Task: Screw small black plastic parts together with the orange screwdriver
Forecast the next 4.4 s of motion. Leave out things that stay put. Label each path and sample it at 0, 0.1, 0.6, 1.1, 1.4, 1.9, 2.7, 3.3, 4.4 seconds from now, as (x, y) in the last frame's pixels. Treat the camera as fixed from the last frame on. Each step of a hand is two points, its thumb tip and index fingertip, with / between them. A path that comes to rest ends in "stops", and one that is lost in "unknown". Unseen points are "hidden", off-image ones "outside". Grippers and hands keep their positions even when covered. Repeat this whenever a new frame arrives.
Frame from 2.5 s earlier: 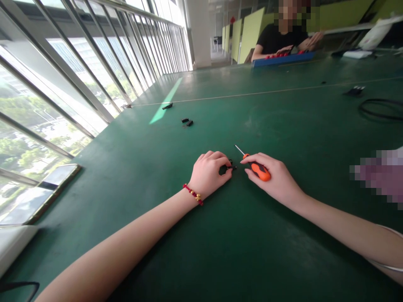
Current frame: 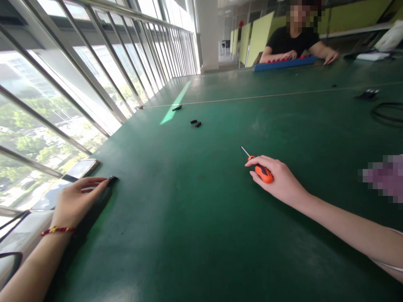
orange and black screwdriver: (261, 170) (261, 170) (263, 168) (274, 174) (280, 175) (280, 174) (285, 151) (257, 125) (256, 126)
small black plastic part: (112, 180) (112, 180) (146, 170) (230, 158) (230, 159) (231, 160) (234, 162) stops
left hand: (110, 184)/(106, 182) (111, 184)/(107, 182) (146, 175)/(143, 172) (232, 160)/(235, 158) (231, 162)/(235, 160) (232, 161)/(235, 161) (234, 164)/(238, 163) stops
right hand: (254, 174)/(247, 170) (254, 174)/(247, 170) (252, 171)/(248, 167) (262, 172)/(262, 168) (262, 171)/(263, 172) (260, 170)/(263, 171) (264, 153)/(276, 146) (250, 124)/(250, 116) (248, 124)/(256, 121)

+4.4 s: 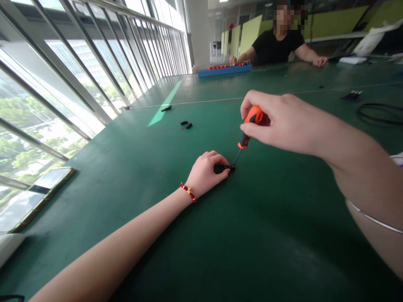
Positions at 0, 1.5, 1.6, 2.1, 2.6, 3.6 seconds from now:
orange and black screwdriver: (249, 129) (255, 135) stops

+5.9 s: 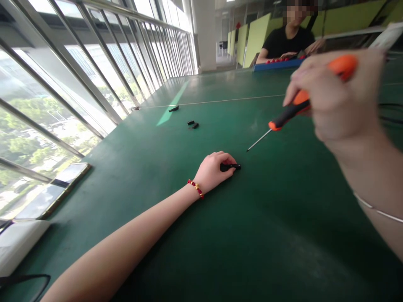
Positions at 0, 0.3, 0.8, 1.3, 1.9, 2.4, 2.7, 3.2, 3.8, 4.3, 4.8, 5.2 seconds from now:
orange and black screwdriver: (296, 107) (256, 127) (274, 158) (288, 187) (285, 186) (286, 186) (285, 188) (284, 178) (286, 184) (285, 189) (283, 176) (283, 189)
right hand: (281, 87)/(281, 112) (248, 112)/(252, 128) (265, 161)/(265, 155) (271, 185)/(275, 185) (269, 185)/(271, 184) (267, 183)/(270, 174) (267, 183)/(272, 169) (269, 183)/(276, 167) (268, 181)/(271, 167) (265, 183)/(269, 169) (267, 183)/(274, 165) (264, 185)/(267, 171)

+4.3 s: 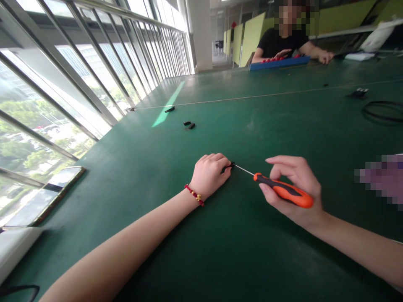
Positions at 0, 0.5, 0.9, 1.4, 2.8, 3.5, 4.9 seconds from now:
orange and black screwdriver: (281, 189) (279, 177) (279, 189) (277, 182) (260, 175) (266, 171) (264, 171)
small black plastic part: (230, 165) (230, 165) (230, 165) (230, 165) (230, 164) (238, 168) (235, 169)
left hand: (229, 167)/(229, 168) (229, 167)/(229, 168) (229, 167)/(229, 168) (229, 167)/(229, 168) (231, 166)/(232, 165) (238, 170)/(238, 168) (234, 174)/(233, 174)
right hand: (261, 184)/(265, 169) (263, 183)/(269, 166) (261, 185)/(263, 171) (263, 184)/(264, 172) (254, 182)/(247, 175) (251, 177)/(248, 170) (256, 176)/(250, 171)

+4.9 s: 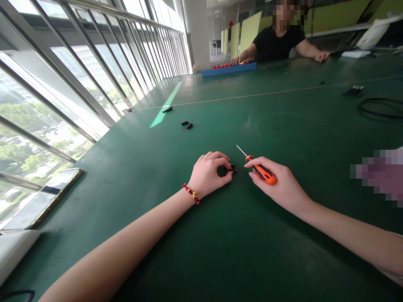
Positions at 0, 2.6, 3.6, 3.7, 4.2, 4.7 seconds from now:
orange and black screwdriver: (260, 169) hidden hidden (288, 259) (264, 168) (246, 162)
small black plastic part: (232, 169) (102, 190) (116, 184) (143, 179) (240, 169) (237, 166)
left hand: (231, 173)/(230, 173) (103, 193)/(104, 194) (119, 189)/(120, 188) (143, 186)/(144, 185) (239, 174)/(239, 174) (234, 170)/(234, 170)

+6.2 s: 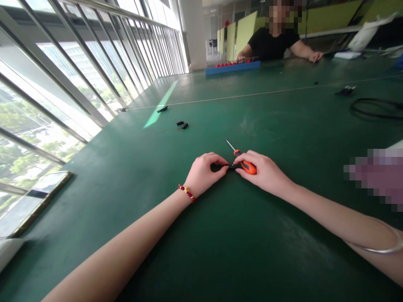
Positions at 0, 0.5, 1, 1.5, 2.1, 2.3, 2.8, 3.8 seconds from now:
orange and black screwdriver: (244, 164) (258, 162) (266, 169) (264, 172) (261, 165) (264, 172) (258, 164) (261, 175)
small black plastic part: (231, 166) (222, 161) (217, 160) stops
left hand: (226, 168)/(228, 167) (220, 164)/(223, 162) (217, 162)/(218, 163) stops
right hand: (239, 170)/(235, 166) (247, 164)/(244, 159) (251, 169)/(254, 168) (250, 170)/(252, 169) (249, 169)/(254, 159) (246, 170)/(249, 160) (248, 171)/(256, 152) (247, 172)/(248, 162)

